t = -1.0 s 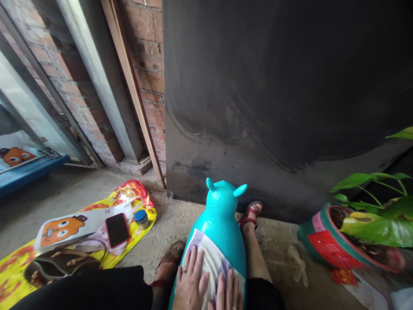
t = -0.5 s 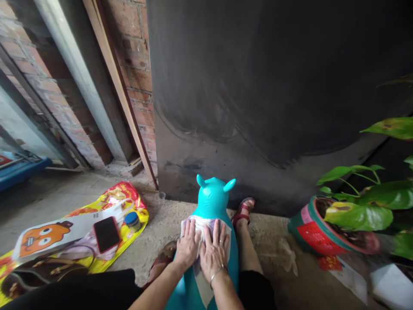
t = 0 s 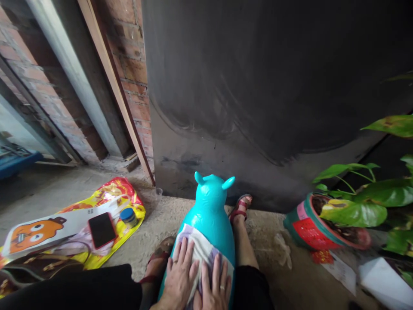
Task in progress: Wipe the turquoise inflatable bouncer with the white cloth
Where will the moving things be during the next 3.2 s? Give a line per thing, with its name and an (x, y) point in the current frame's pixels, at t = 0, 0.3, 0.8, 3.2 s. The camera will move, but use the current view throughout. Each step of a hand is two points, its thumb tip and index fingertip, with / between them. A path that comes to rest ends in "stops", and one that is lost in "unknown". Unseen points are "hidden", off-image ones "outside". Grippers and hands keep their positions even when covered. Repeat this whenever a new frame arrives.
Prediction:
white cloth with purple stripes: (201, 261) (201, 241) (203, 263) (206, 259)
left hand: (192, 260)/(192, 243) (195, 230)/(191, 219) (191, 263)/(190, 245) (196, 270)/(199, 248)
right hand: (195, 285)/(203, 264) (199, 240)/(203, 223) (202, 279)/(212, 264) (207, 277)/(217, 260)

